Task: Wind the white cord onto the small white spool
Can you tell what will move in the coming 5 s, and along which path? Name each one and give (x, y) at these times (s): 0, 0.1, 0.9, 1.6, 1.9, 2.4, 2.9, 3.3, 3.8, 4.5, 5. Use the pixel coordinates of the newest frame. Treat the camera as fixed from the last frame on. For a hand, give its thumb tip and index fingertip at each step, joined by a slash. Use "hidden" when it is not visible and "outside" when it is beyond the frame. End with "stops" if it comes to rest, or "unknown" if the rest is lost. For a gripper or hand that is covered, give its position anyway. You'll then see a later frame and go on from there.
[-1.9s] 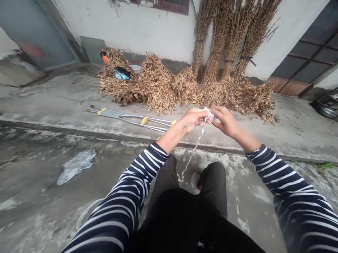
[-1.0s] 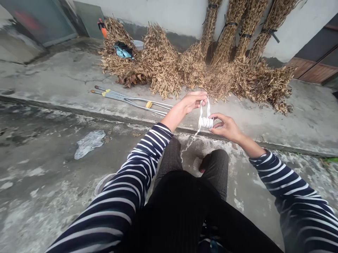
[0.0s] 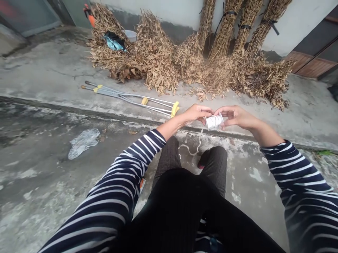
small white spool: (214, 122) (214, 121) (216, 123) (221, 108) (226, 98) (223, 96) (218, 101) (217, 104) stops
white cord: (202, 131) (202, 131) (202, 133) (211, 127) (214, 127) (202, 124) (208, 123) (209, 124) (211, 124) (207, 126) (211, 128)
left hand: (213, 116)/(214, 115) (213, 117)/(213, 115) (215, 115)/(210, 118) (219, 123)/(217, 122) (218, 130)/(217, 129) (218, 103)/(215, 93) (218, 106)/(216, 105) (218, 110)/(217, 106) (217, 111)/(214, 111) (217, 116)/(214, 116) (217, 122)/(215, 126)
right hand: (219, 127)/(214, 118) (220, 124)/(215, 116) (223, 129)/(217, 118) (226, 113)/(225, 105) (227, 105)/(229, 95) (223, 101)/(227, 93) (220, 106)/(222, 99) (219, 107)/(220, 101) (218, 107)/(220, 101) (218, 107)/(222, 101) (216, 113)/(221, 104)

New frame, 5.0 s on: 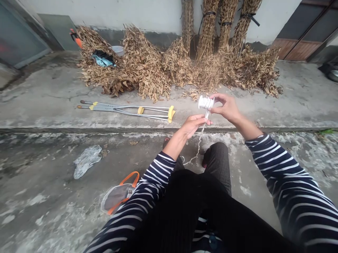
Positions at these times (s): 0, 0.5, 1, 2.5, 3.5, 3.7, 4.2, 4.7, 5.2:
small white spool: (206, 103) (207, 102) (210, 108) (209, 121) (206, 118) (206, 117) (207, 117) (208, 118) (211, 114)
white cord: (204, 126) (201, 128) (202, 131) (201, 137) (201, 132) (200, 132) (199, 131) (199, 132) (202, 130)
left hand: (209, 119)/(208, 123) (206, 125)/(203, 129) (208, 129)/(203, 136) (200, 123)/(200, 120) (207, 119)/(205, 121) (208, 120)/(205, 122) (207, 120)/(205, 119) (208, 121)/(206, 121) (209, 122)/(206, 121)
right hand: (207, 111)/(210, 101) (207, 111)/(210, 100) (211, 117)/(210, 108) (212, 126)/(210, 117) (210, 120)/(207, 115) (209, 119)/(207, 115) (211, 118)/(208, 113) (212, 119)/(208, 114) (215, 114)/(212, 111)

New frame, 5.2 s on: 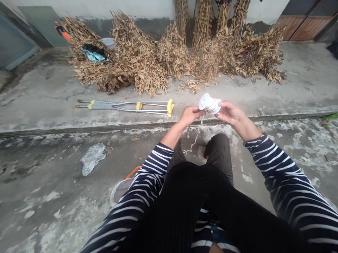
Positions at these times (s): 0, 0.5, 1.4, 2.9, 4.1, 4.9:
small white spool: (210, 105) (209, 102) (213, 101) (213, 123) (214, 127) (210, 118)
white cord: (201, 122) (199, 121) (199, 123) (194, 132) (202, 114) (196, 130)
left hand: (208, 113)/(206, 113) (210, 106)/(207, 107) (207, 117)/(204, 116) (208, 109)/(209, 111) (206, 114)/(203, 116) (205, 116)/(205, 116)
right hand: (214, 104)/(211, 101) (215, 101)/(214, 98) (218, 102)/(216, 98) (220, 129)/(212, 113) (221, 131)/(211, 116) (216, 124)/(210, 110)

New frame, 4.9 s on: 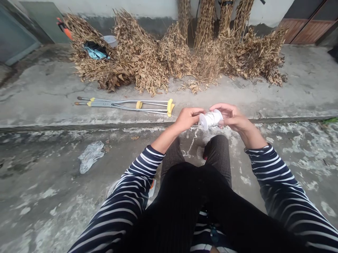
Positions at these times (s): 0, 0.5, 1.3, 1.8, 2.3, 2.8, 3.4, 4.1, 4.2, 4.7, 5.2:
small white spool: (210, 119) (207, 113) (202, 124) (196, 132) (200, 126) (201, 111) (203, 111) (219, 88) (224, 80) (214, 88) (210, 97)
white cord: (196, 131) (203, 131) (187, 133) (188, 129) (185, 134) (194, 130) (194, 130) (204, 127) (203, 124) (205, 120) (201, 121)
left hand: (205, 117)/(205, 117) (211, 122)/(208, 128) (202, 124)/(197, 128) (196, 111)/(197, 114) unknown
right hand: (216, 125)/(210, 111) (208, 120)/(209, 108) (204, 129)/(201, 117) (201, 137)/(197, 118) (205, 129)/(201, 120) (207, 109)/(204, 109) (206, 109)/(207, 108) (220, 87)/(223, 87) (226, 79)/(229, 79) (218, 88)/(220, 87) (214, 96)/(214, 94)

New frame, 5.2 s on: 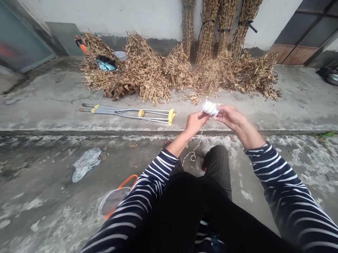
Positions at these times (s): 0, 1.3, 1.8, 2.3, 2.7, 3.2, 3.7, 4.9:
small white spool: (210, 109) (204, 131) (203, 139) (206, 125) (208, 124) (206, 124) (219, 110) (206, 123)
white cord: (202, 131) (193, 128) (191, 133) (201, 140) (199, 142) (195, 143) (201, 141) (196, 142)
left hand: (210, 117)/(209, 117) (195, 112)/(197, 113) (195, 122)/(195, 123) (205, 128)/(204, 122) (206, 126)/(203, 130) (202, 128)/(204, 127) (199, 153)/(201, 151) (204, 126)/(202, 130)
right hand: (214, 108)/(214, 106) (209, 137)/(203, 130) (207, 144)/(201, 132) (210, 126)/(207, 121) (212, 122)/(208, 122) (211, 123)/(206, 121) (222, 109)/(220, 108) (210, 123)/(206, 119)

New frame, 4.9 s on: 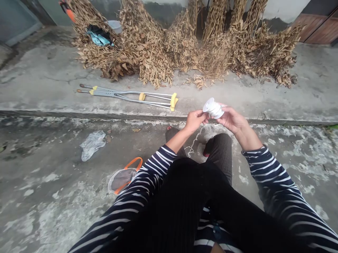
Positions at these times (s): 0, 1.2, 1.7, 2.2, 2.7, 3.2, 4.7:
small white spool: (213, 109) (207, 119) (207, 131) (208, 134) (220, 113) (214, 116) (214, 112)
white cord: (201, 129) (198, 128) (197, 121) (194, 121) (203, 133) (195, 138) (207, 120)
left hand: (210, 113)/(208, 117) (201, 117)/(202, 121) (199, 109)/(202, 108) (193, 110)/(194, 105) (194, 119)/(197, 116) (212, 119)/(211, 117) (214, 119)/(212, 114)
right hand: (218, 109)/(213, 105) (211, 125)/(207, 117) (212, 135)/(206, 128) (214, 140)/(207, 125) (224, 116)/(218, 108) (219, 116)/(213, 112) (219, 112)/(214, 109)

